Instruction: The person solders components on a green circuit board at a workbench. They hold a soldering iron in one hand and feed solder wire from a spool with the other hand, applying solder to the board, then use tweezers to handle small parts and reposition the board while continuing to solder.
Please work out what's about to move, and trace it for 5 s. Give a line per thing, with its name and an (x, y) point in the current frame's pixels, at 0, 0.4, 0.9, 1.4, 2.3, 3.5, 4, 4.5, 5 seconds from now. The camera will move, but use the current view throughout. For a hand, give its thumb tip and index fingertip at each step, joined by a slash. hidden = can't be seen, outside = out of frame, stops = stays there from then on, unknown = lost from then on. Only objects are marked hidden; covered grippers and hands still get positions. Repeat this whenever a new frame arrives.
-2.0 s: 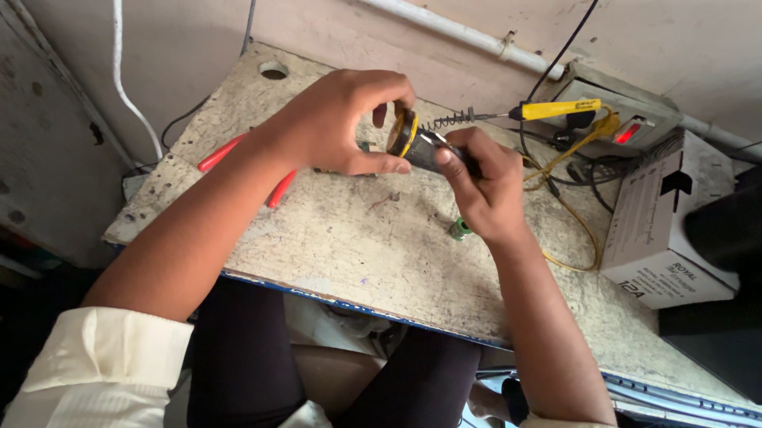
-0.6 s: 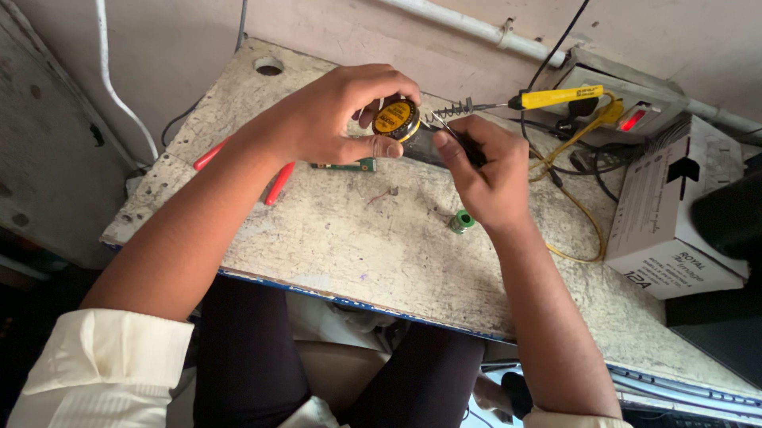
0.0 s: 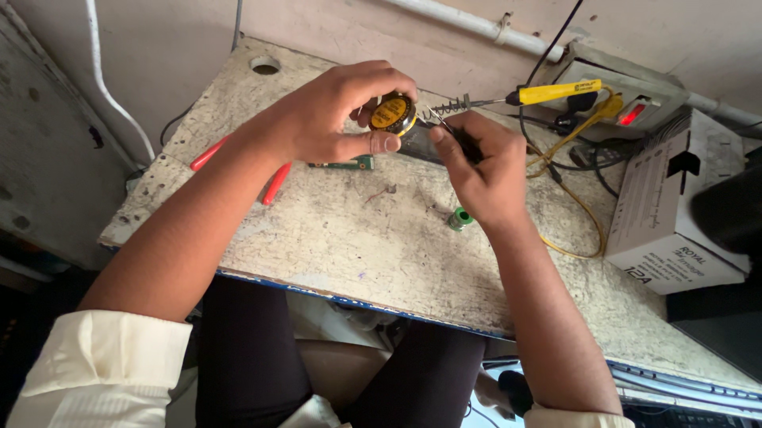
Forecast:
round tin lid with yellow label: (389, 113) (388, 115) (390, 113) (389, 126) (401, 130) (347, 185) (339, 190) (337, 199) (337, 199)
round tin of brown flux: hidden hidden hidden hidden (401, 147) (380, 211) stops
black tweezers: (456, 134) (455, 136) (457, 136) (450, 141) (442, 150) (457, 179) (446, 183) (458, 189) (458, 189)
left hand: (410, 153)/(415, 104) (411, 158)/(418, 105) (415, 154)/(419, 102) (400, 159)/(418, 106) (417, 171)/(431, 115) (336, 227)/(340, 180) (326, 234)/(336, 176) (363, 212)/(340, 158) (379, 85)/(346, 85)
right hand: (436, 132)/(444, 134) (435, 134)/(441, 135) (437, 132)/(444, 134) (430, 139)/(438, 137) (427, 146)/(435, 141) (455, 189)/(457, 175) (448, 191)/(448, 175) (520, 124)/(562, 98) (553, 57)/(540, 67)

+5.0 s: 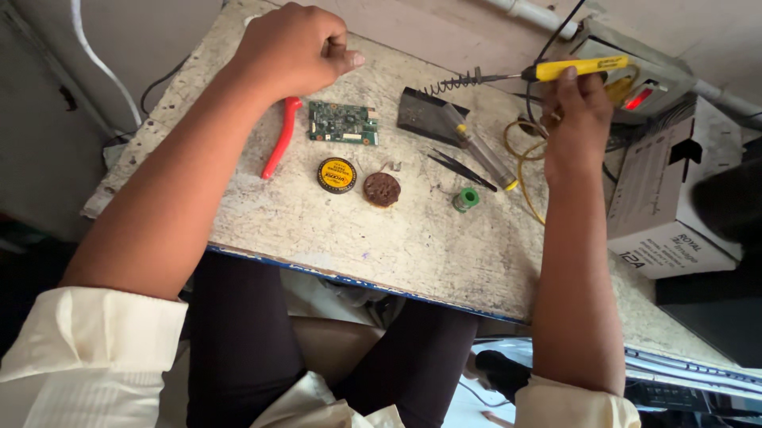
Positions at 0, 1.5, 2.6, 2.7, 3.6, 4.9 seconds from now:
yellow soldering iron: (548, 71) (469, 112) stops
left hand: (387, 54)/(350, 53) (370, 72)/(347, 66) (367, 71)/(345, 65) stops
right hand: (571, 33)/(556, 43) (494, 85)/(474, 96) stops

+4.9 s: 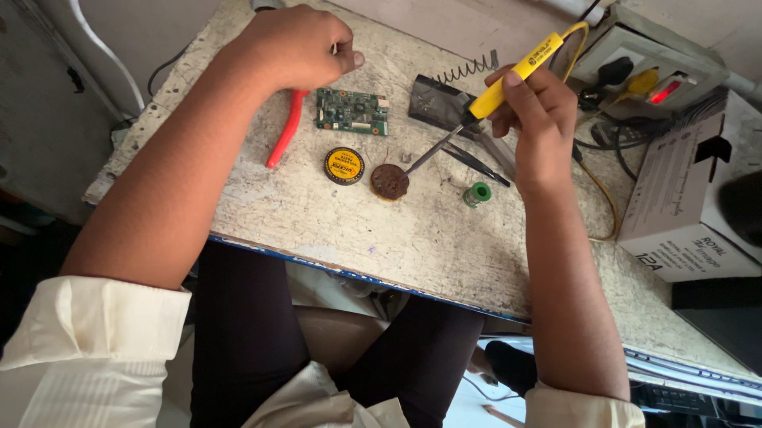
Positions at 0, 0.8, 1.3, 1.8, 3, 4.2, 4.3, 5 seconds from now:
yellow soldering iron: (487, 101) (488, 102) (494, 99) (510, 92) (501, 97) (491, 103) stops
left hand: (373, 59)/(350, 54) (371, 60)/(350, 57) (377, 59)/(353, 57) (377, 61)/(356, 57) (376, 65)/(352, 60) (360, 205)/(383, 159) stops
right hand: (514, 76)/(491, 84) (516, 76)/(494, 84) (527, 74)/(501, 81) (540, 67)/(514, 75) (532, 72)/(502, 85) (520, 78)/(493, 96) stops

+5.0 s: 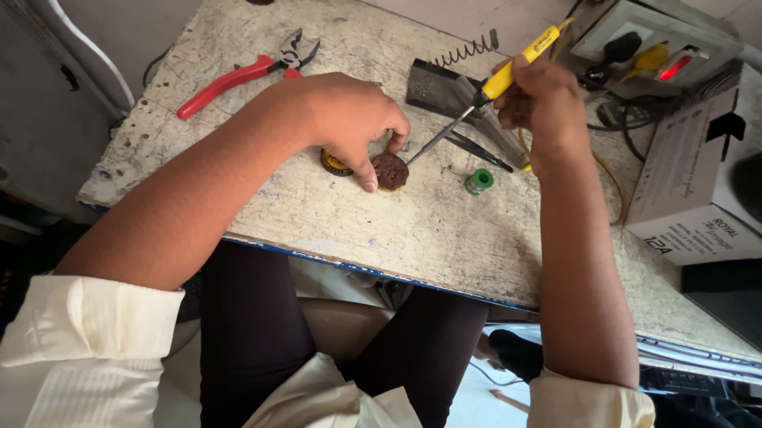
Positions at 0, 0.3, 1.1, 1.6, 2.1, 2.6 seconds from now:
yellow soldering iron: (495, 86) (494, 87) (510, 84) (506, 88) (511, 85) (504, 85)
left hand: (367, 195)/(384, 151) (366, 195)/(382, 152) (366, 194)/(383, 151) (367, 194)/(385, 149) (364, 194)/(381, 150) (413, 108)/(404, 97)
right hand: (525, 58)/(499, 77) (523, 58)/(496, 76) (545, 48)/(513, 74) (538, 49)/(506, 78) (540, 42)/(512, 77) (543, 41)/(513, 66)

